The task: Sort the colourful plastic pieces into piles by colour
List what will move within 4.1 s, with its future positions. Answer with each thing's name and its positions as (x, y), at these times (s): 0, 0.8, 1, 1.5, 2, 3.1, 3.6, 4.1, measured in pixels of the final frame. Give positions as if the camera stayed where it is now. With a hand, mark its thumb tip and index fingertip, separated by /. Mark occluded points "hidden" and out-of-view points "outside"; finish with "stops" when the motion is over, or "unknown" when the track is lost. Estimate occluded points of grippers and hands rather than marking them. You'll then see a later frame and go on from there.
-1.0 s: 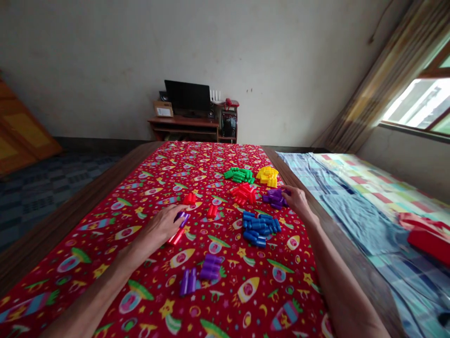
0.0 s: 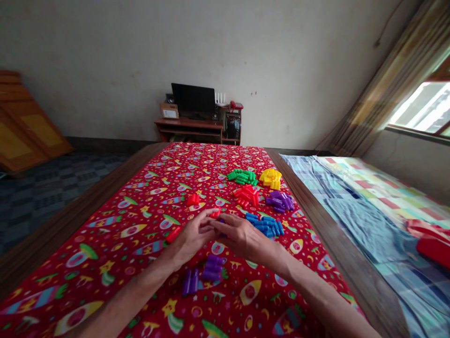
purple plastic piece: (223, 209) (271, 199) (272, 198) hidden hidden hidden hidden hidden
purple two-tube plastic piece: (191, 282) (191, 282) (191, 282) (191, 282) (197, 275) hidden hidden hidden
purple three-tube plastic piece: (213, 269) (213, 269) (213, 269) (213, 269) (213, 269) (209, 232) (213, 231) hidden
left hand: (222, 229)/(219, 212) (188, 225)/(192, 215) (185, 238)/(191, 220) (207, 258)/(219, 237) (192, 294)/(211, 252) (207, 238)/(218, 221) (214, 237)/(218, 220) (216, 234)/(220, 215)
right hand: (218, 242)/(205, 228) (273, 192)/(270, 190) (277, 193)/(276, 194) (283, 193)/(279, 197) (270, 185)/(265, 185) (266, 195)/(261, 192) (281, 203)/(277, 196) (215, 242)/(205, 240)

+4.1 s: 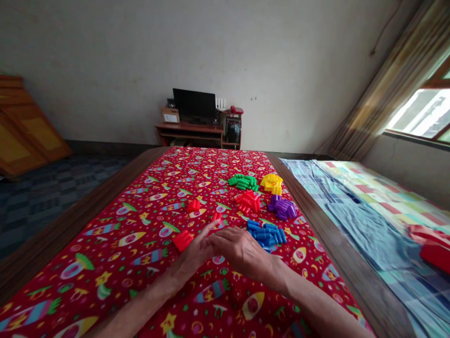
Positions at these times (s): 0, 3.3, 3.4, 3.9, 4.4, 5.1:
yellow plastic piece: hidden (282, 177) (283, 172) (266, 164) (260, 180) (258, 177)
left hand: (218, 243)/(221, 222) (218, 249)/(227, 250) stops
right hand: (217, 251)/(206, 249) (282, 177)/(282, 179) (282, 173)/(282, 176) (265, 163)/(266, 168) (263, 172)/(260, 174) (260, 181)/(255, 179)

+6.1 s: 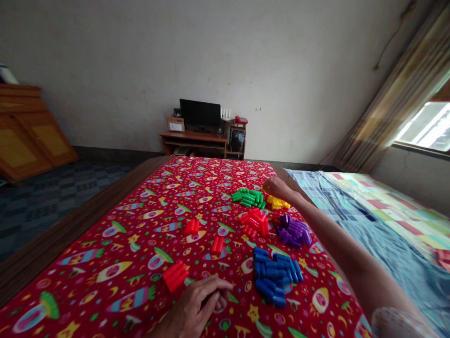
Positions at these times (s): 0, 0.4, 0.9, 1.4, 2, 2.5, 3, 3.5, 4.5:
left hand: (220, 291)/(232, 293) (220, 291)/(233, 294) (219, 292)/(232, 293) (219, 292)/(232, 292) (220, 292)/(233, 292) (221, 293)/(233, 293) (220, 295)/(233, 295) (219, 295)/(233, 295) (209, 282)/(225, 278)

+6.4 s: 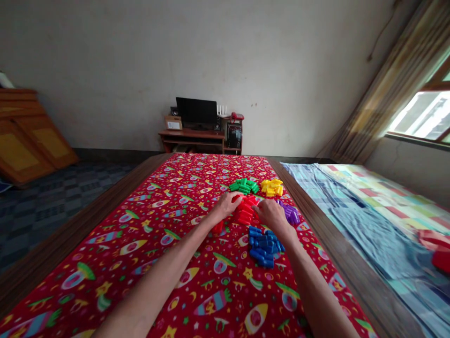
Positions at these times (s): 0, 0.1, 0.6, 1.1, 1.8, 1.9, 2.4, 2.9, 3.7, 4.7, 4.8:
red two-tube plastic piece: (218, 227) (218, 227) (218, 227) (230, 220) (238, 212) (238, 212) (239, 212) hidden hidden hidden hidden
left hand: (240, 198)/(242, 195) (243, 196)/(246, 195) (234, 205)/(239, 201) (227, 223)/(232, 218) (237, 219)/(238, 210) (237, 218)/(238, 209) (230, 217)/(234, 209) unknown
right hand: (253, 207)/(260, 211) (257, 203)/(261, 209) (256, 210)/(255, 210) (251, 215)/(250, 214) (253, 204)/(255, 210) (256, 200)/(256, 206) (266, 190)/(264, 197) (175, 278)/(193, 285) (156, 335)/(177, 315) (211, 238)/(204, 237) (290, 171)/(272, 167)

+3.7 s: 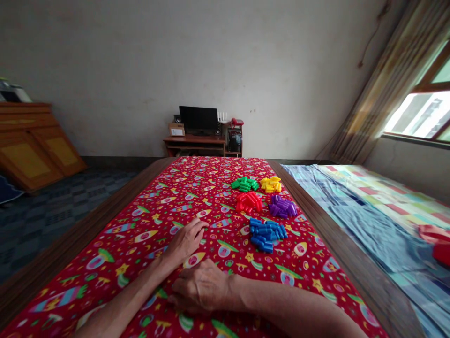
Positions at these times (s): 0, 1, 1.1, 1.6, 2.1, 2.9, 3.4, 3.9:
pile of yellow plastic pieces: (271, 185) (271, 185) (271, 185) (271, 185) (258, 185) hidden hidden hidden
pile of purple plastic pieces: (283, 207) (283, 207) (283, 207) (283, 207) (263, 196) hidden hidden hidden
heap of multicoloured plastic pieces: hidden hidden hidden hidden hidden (219, 227) (199, 222) (188, 228)
right hand: (167, 309)/(185, 295) (215, 218)/(209, 220) (282, 164)/(268, 162) (285, 168)/(270, 176) (261, 165)/(249, 173) (246, 175)/(241, 181) (219, 191)/(207, 198) (240, 224)/(234, 206)

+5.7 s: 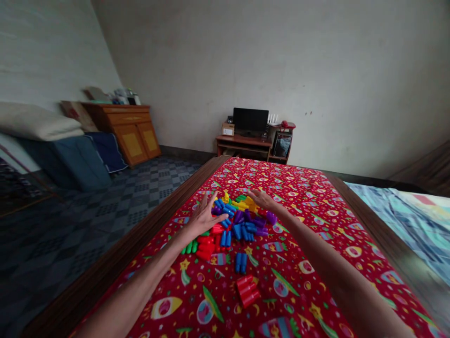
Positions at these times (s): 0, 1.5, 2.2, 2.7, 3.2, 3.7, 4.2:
heap of multicoloured plastic pieces: (231, 224) (232, 242) (225, 231) (219, 235) (220, 238) (220, 241) (257, 253)
left hand: (226, 215)/(217, 195) (222, 275)/(225, 236) (200, 212)/(202, 203) (202, 199)/(209, 193) (231, 196)/(234, 199) (198, 219)/(200, 208) (252, 225)/(259, 220)
right hand: (241, 193)/(242, 199) (286, 287)/(274, 248) outside/(251, 278) (231, 217)/(228, 198) (248, 198)/(237, 195) (270, 209)/(261, 205) (314, 219)/(301, 219)

